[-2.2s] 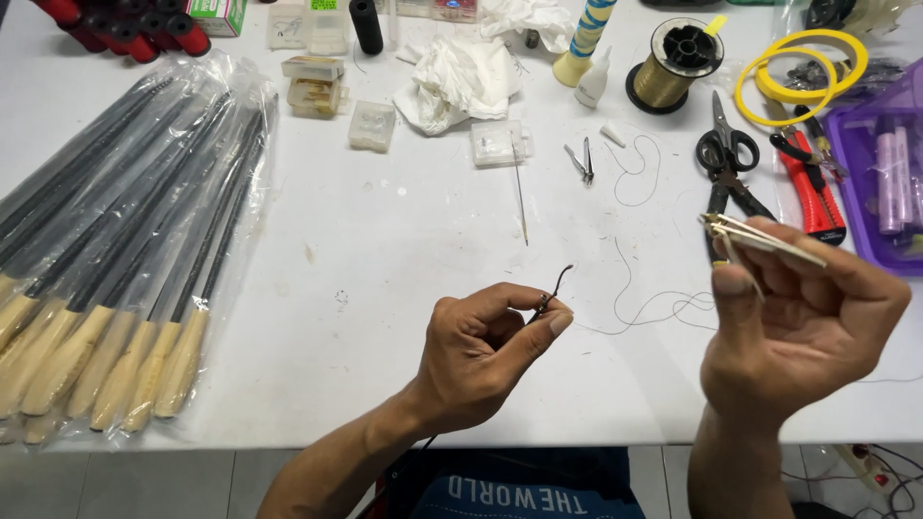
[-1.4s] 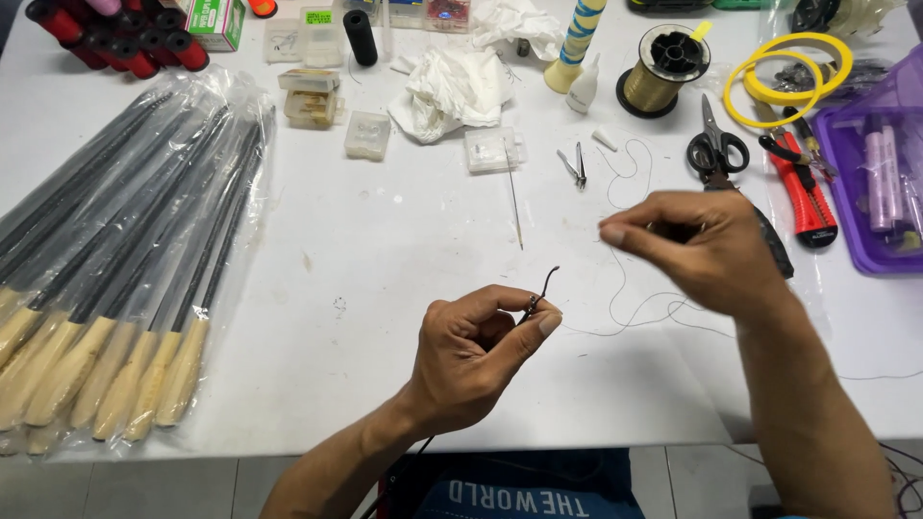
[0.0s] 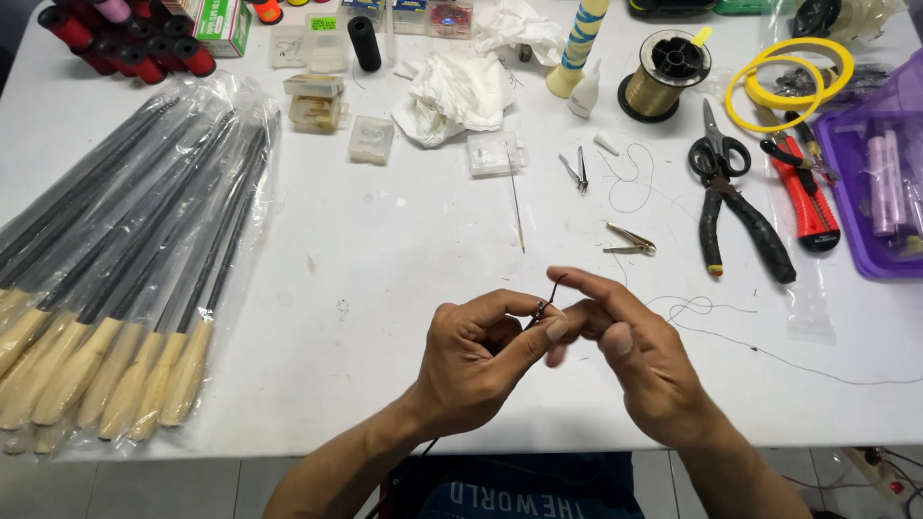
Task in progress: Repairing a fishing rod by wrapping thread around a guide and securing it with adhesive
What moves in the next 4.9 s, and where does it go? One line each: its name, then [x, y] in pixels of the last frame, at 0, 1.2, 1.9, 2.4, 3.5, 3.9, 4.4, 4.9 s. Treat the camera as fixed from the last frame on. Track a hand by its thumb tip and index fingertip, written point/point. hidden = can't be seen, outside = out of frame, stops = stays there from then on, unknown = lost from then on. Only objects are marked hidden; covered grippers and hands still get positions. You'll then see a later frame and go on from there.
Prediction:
thin black fishing rod tip with guide: [538, 313] [551, 319] [558, 323] [558, 326] [572, 329] [560, 311] [556, 327] [557, 327]
thin wrapping thread: [580, 330] [603, 332] [603, 334] [599, 333] [605, 308] [563, 339] [592, 336] [591, 336]
left hand: [560, 329]/[559, 329] [540, 338]/[551, 343] [549, 347]/[548, 352] [553, 350]/[542, 350] [558, 355]/[565, 326] [544, 341]/[552, 311] [555, 353]/[557, 315] [553, 351]/[554, 322]
right hand: [613, 335]/[556, 271] [630, 340]/[630, 342] [625, 340]/[626, 341] [621, 340]/[620, 341] [625, 305]/[610, 321] [574, 365]/[572, 355] [608, 348]/[610, 336] [609, 347]/[608, 337]

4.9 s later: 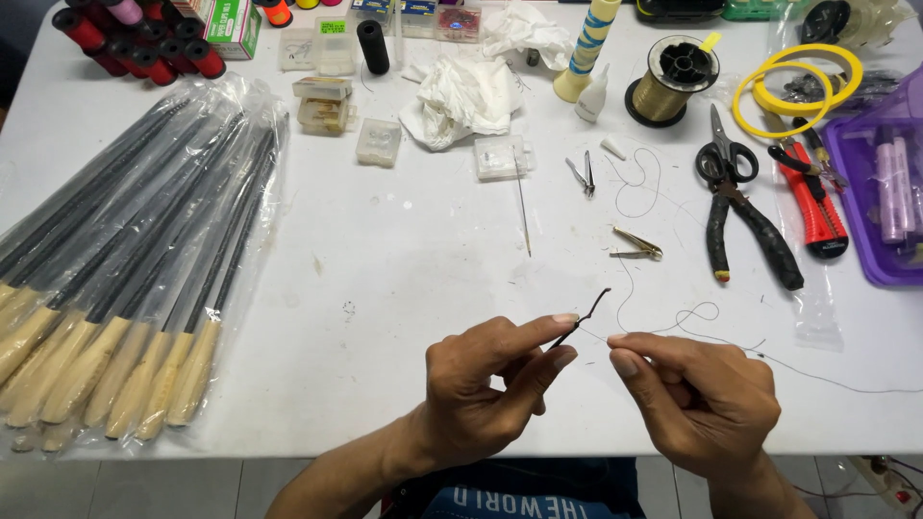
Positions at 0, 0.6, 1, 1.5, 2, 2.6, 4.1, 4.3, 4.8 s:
left hand: [565, 356]/[567, 327] [561, 351]/[570, 321] [562, 356]/[576, 325] [559, 343]/[568, 317] [554, 341]/[567, 312] [551, 337]/[565, 312] [562, 354]/[559, 342] stops
right hand: [621, 352]/[620, 342] [621, 350]/[622, 339] [619, 349]/[618, 336] [620, 353]/[619, 343] [630, 337]/[627, 334] [631, 333]/[626, 330] [614, 350]/[609, 341] [610, 352]/[607, 342] [607, 354]/[600, 347]

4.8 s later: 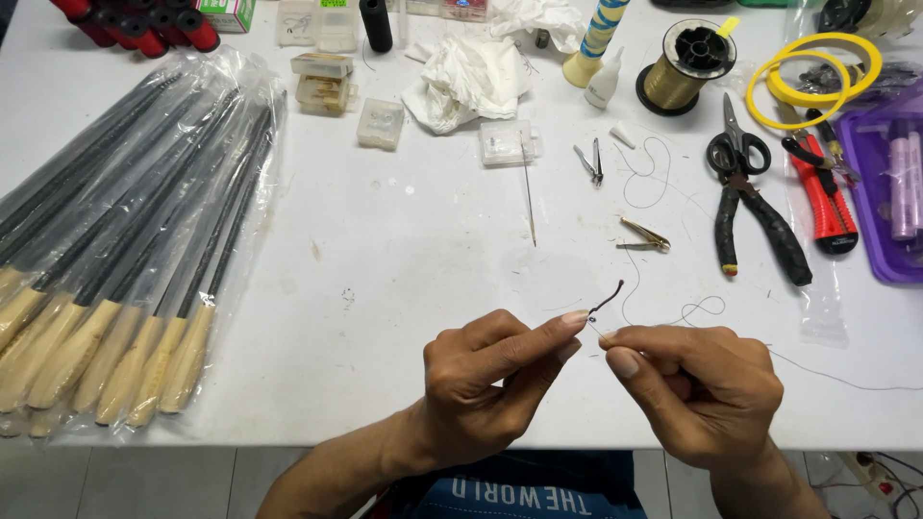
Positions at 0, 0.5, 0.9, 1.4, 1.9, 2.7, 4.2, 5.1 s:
thin wrapping thread: [598, 334] [599, 338] [609, 317] [588, 341] [599, 344] [610, 342] [605, 334] [609, 333]
left hand: [567, 344]/[573, 319] [555, 334]/[570, 315] [562, 341]/[572, 316] [559, 354]/[574, 322] [558, 352]/[578, 326] [575, 368]/[569, 340] [570, 341]/[569, 313] [568, 343]/[573, 317]
right hand: [616, 350]/[610, 342] [617, 356]/[608, 345] [630, 326]/[624, 323] [599, 363]/[592, 351] [620, 362]/[615, 348] [625, 351]/[627, 345] [620, 351]/[624, 338] [625, 346]/[626, 333]

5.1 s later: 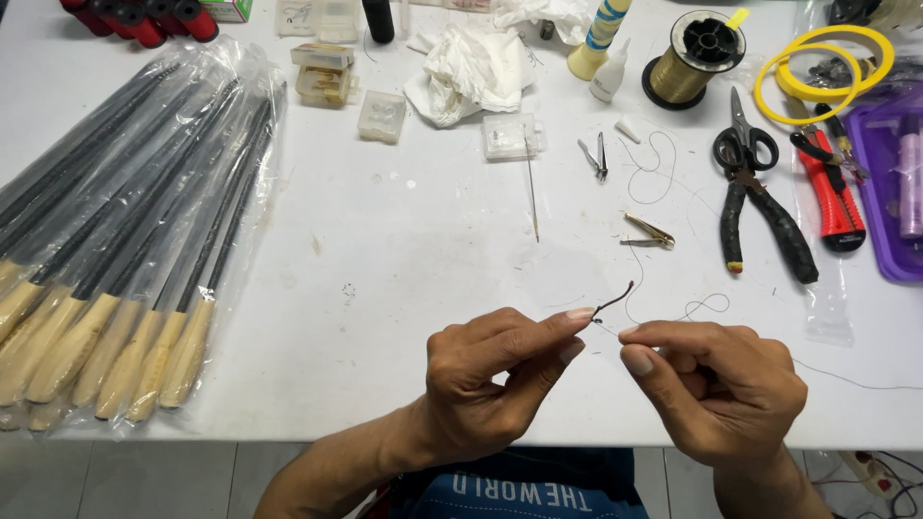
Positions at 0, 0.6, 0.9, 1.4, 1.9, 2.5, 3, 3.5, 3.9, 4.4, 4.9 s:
thin wrapping thread: [614, 333] [610, 322] [616, 317] [596, 337] [601, 335] [618, 342] [620, 338] [627, 335] stops
left hand: [572, 343]/[578, 317] [560, 335]/[576, 312] [564, 339]/[575, 314] [567, 354]/[583, 323] [561, 344]/[583, 304] [570, 356]/[557, 349] [568, 354]/[562, 357] [563, 348]/[570, 353] [564, 348]/[580, 355] [575, 361]/[581, 346] [567, 348]/[570, 356]
right hand: [630, 346]/[632, 333] [627, 328]/[627, 319] [638, 321]/[637, 312] [605, 360]/[608, 344] [616, 356]/[618, 339] [633, 352]/[645, 339] [635, 345]/[645, 332] [644, 342]/[658, 330] stops

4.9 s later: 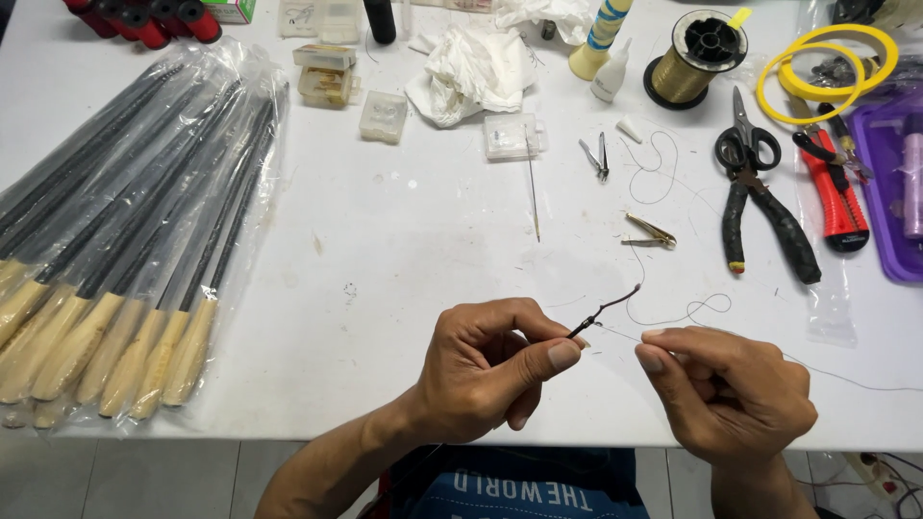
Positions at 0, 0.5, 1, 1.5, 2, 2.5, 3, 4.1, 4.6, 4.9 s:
thin black fishing rod tip with guide: [584, 324] [584, 326] [585, 327] [587, 327] [577, 317] [552, 285] [542, 269] [543, 268] [543, 257] [542, 245]
thin wrapping thread: [632, 337] [632, 338] [633, 338] [629, 335] [616, 318] [626, 296] [649, 308] [624, 299] [623, 304] [613, 316]
long metal needle: [534, 186] [534, 186] [534, 186] [534, 186] [534, 186] [534, 186] [536, 168] [545, 142] [546, 144] [580, 148]
left hand: [569, 348]/[571, 356] [566, 344]/[587, 356] [566, 343]/[588, 353] [573, 353]/[584, 352] [606, 335]/[596, 318] [585, 296]/[581, 301] [575, 279]/[571, 284] [572, 271]/[573, 278] [573, 264]/[571, 269] [570, 251]/[571, 259]
right hand: [644, 342]/[659, 334] [644, 343]/[660, 335] [646, 342]/[661, 334] [639, 340]/[656, 330] [627, 323]/[633, 316] [642, 295]/[629, 280] [528, 183]/[549, 197] [555, 152]/[560, 160] [556, 153]/[562, 161] [601, 161]/[605, 169]

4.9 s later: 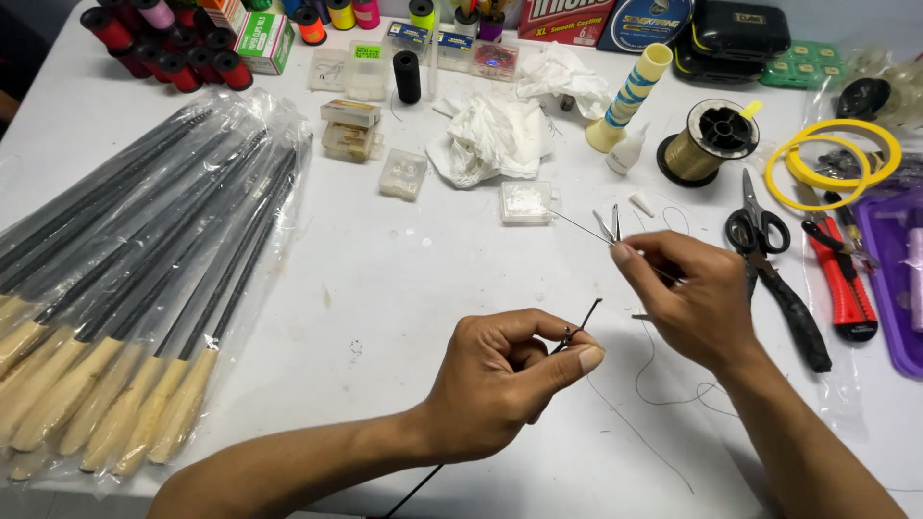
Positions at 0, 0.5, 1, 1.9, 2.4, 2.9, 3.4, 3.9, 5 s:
thin black fishing rod tip with guide: [562, 343] [566, 343] [565, 342] [566, 342] [557, 359] [555, 361] [545, 367] [530, 349] [530, 342]
thin wrapping thread: [635, 430] [634, 439] [631, 434] [632, 435] [648, 431] [651, 422] [626, 394] [608, 368] [584, 344]
long metal needle: [600, 238] [640, 387] [637, 376] [709, 344] [564, 246] [550, 255] stops
small white glue bottle: [625, 151] [625, 151] [625, 151] [625, 151] [625, 151] [625, 151] [631, 145] [592, 190] [559, 215]
left hand: [592, 355]/[591, 360] [597, 356]/[593, 362] [592, 353]/[593, 358] [595, 354]/[594, 363] [592, 373]/[588, 372] [592, 372]/[591, 378] [584, 375]/[584, 371] [569, 355]/[568, 351] [570, 342]/[566, 338]
right hand: [619, 249]/[622, 256] [677, 410]/[690, 402] [674, 398]/[686, 392] [748, 380]/[755, 363] [566, 265]/[582, 279] [561, 230]/[584, 243] [616, 139]/[635, 163] [576, 193]/[615, 212] [544, 224]/[574, 223]

